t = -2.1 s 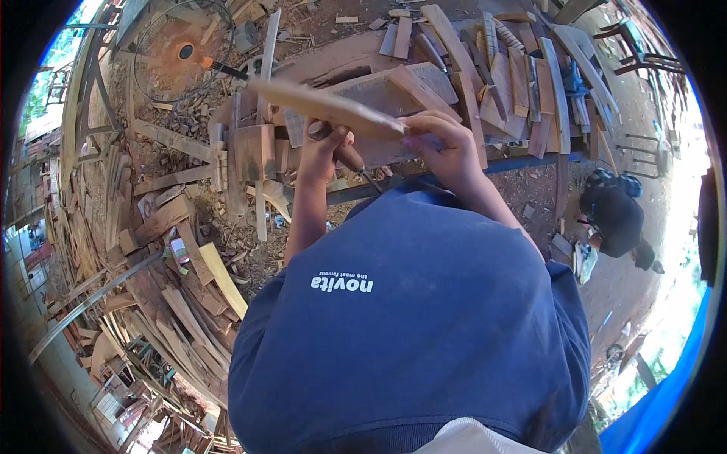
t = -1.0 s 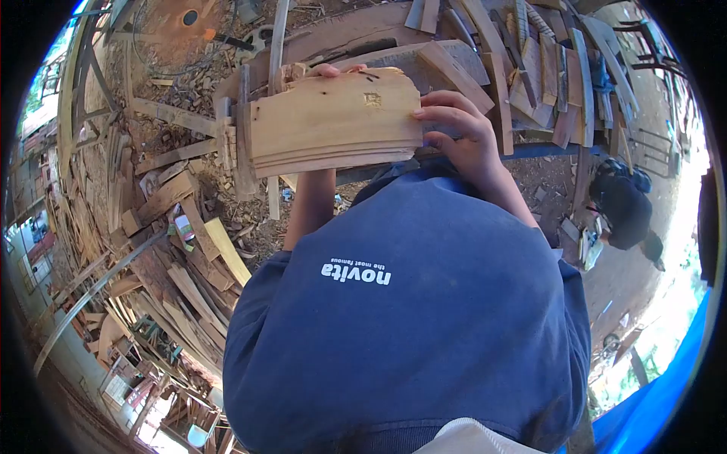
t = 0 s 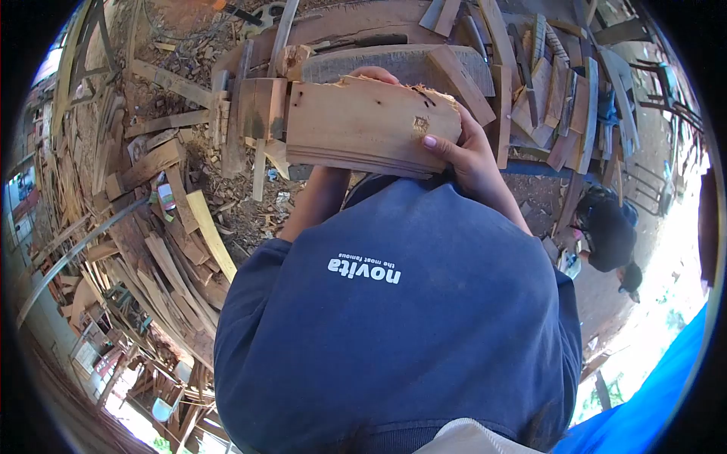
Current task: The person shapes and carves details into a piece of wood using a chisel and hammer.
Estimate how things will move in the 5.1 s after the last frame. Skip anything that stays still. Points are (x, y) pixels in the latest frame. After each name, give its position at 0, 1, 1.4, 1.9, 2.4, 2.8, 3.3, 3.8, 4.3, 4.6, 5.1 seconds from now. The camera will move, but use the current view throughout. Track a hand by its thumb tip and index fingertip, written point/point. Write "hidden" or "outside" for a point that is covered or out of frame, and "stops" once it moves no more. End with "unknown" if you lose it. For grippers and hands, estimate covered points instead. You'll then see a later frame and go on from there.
light wooden board with a jagged edge: (370, 128) (398, 111) (416, 105) (371, 80) (379, 81) (385, 82) stops
wooden-handled chisel: hidden (319, 124) (348, 117) (352, 102) (357, 85) (361, 70) (379, 65) (366, 44) (386, 28) (388, 25) (390, 33)
left hand: (344, 94)/(386, 79) (350, 127)/(346, 89) (381, 120)/(384, 100) (394, 105)/(399, 101) (407, 106)/(411, 100) (364, 42)/(336, 47) (389, 48)/(378, 52) (362, 21)/(350, 32) (393, 10)/(381, 14) (401, 11)/(388, 12) (404, 18)/(393, 19)
right hand: (423, 138)/(425, 98) (448, 109)/(449, 85) (456, 91)/(463, 75) (472, 91)/(494, 67) (465, 106)/(478, 83) (464, 102)/(478, 82) (464, 101)/(475, 81) (465, 102)/(476, 80) (466, 102)/(476, 80) stops

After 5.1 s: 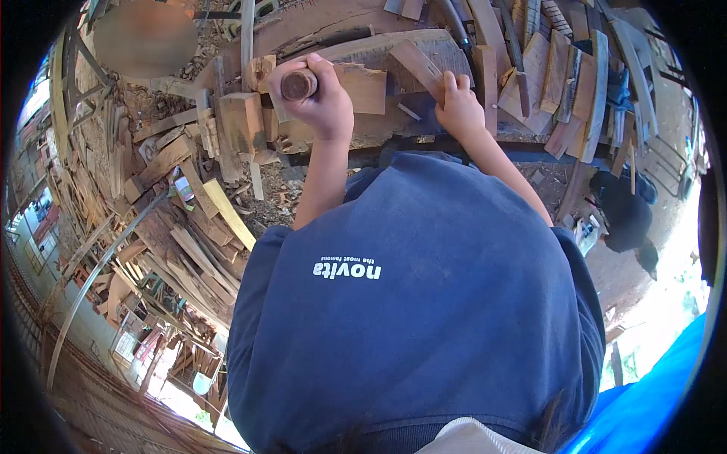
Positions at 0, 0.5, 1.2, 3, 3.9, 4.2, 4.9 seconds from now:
rectangular wooden mallet block: (421, 72) (422, 72) (422, 72) (195, 79) (104, 110) (266, 71) (187, 69)
left hand: (316, 57)/(302, 65) (315, 61)/(300, 69) (316, 60)/(301, 68) (330, 49)/(289, 50) (338, 49)/(305, 42) (340, 49)/(297, 48) (338, 53)/(300, 52)
right hand: (441, 105)/(447, 76) (443, 108)/(447, 76) (444, 106)/(447, 76) (332, 83)/(356, 25) (214, 151)/(204, 63) (289, 99)/(298, 47) (286, 159)/(285, 80)

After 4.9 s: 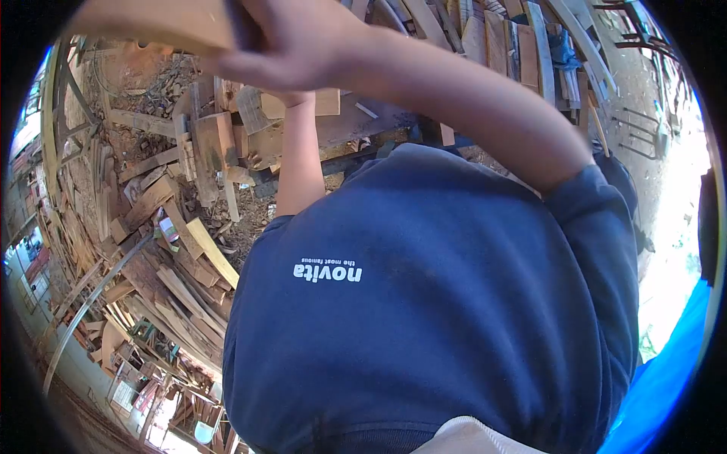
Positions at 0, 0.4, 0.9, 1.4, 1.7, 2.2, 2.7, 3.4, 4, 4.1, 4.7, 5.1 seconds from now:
wooden-handled chisel: hidden (267, 67) (288, 112) (294, 122) (276, 107) (275, 92) (251, 74) (259, 69) stops
rectangular wooden mallet block: (170, 20) (334, 16) (425, 95) (415, 97) stops
left hand: (282, 42)/(252, 45) (279, 50)/(260, 60) (287, 95)/(276, 105) (284, 136)/(277, 135) (246, 121)/(238, 117) (264, 82)/(255, 85) (237, 52)/(242, 61) (250, 48)/(254, 55) stops
right hand: (225, 83)/(230, 36) (336, 48)/(353, 23) (422, 119)/(441, 118) (420, 129)/(439, 119) stops

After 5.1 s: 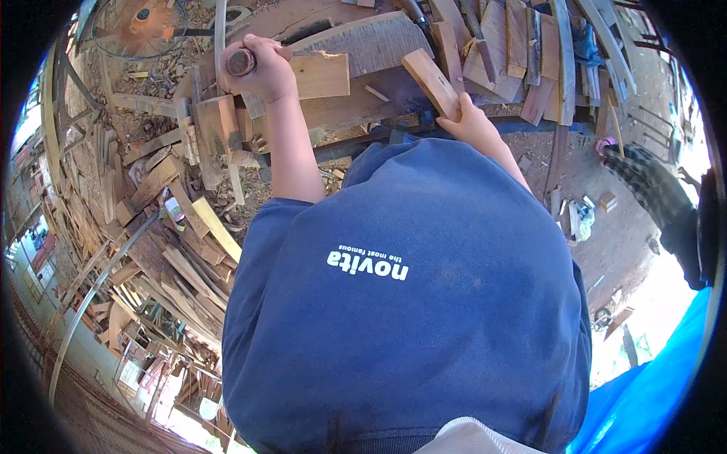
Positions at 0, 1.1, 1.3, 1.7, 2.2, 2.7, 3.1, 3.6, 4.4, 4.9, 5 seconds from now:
wooden-handled chisel: (259, 59) (262, 59) (262, 59) (264, 58) (252, 52) hidden hidden hidden (255, 69) (288, 109) (287, 111)
rectangular wooden mallet block: (433, 85) (434, 84) (434, 84) (433, 84) (418, 59) (120, 60) (128, 85) (187, 62) (386, 52) (417, 95) (417, 94)
left hand: (248, 36)/(250, 45) (252, 35)/(253, 44) (251, 36)/(253, 45) (255, 34)/(254, 42) (253, 29)/(254, 37) (241, 34)/(241, 27) (241, 29)/(236, 21) (257, 17)/(240, 13) (256, 43)/(255, 53) (279, 120)/(274, 118) (282, 128)/(275, 121)
right hand: (440, 120)/(459, 107) (441, 120)/(460, 106) (441, 120)/(459, 106) (440, 120)/(459, 106) (427, 94)/(448, 78) (212, 83)/(210, 23) (198, 96)/(189, 39) (222, 80)/(231, 30) (398, 90)/(417, 74) (427, 128)/(448, 113) (428, 128)/(448, 113)

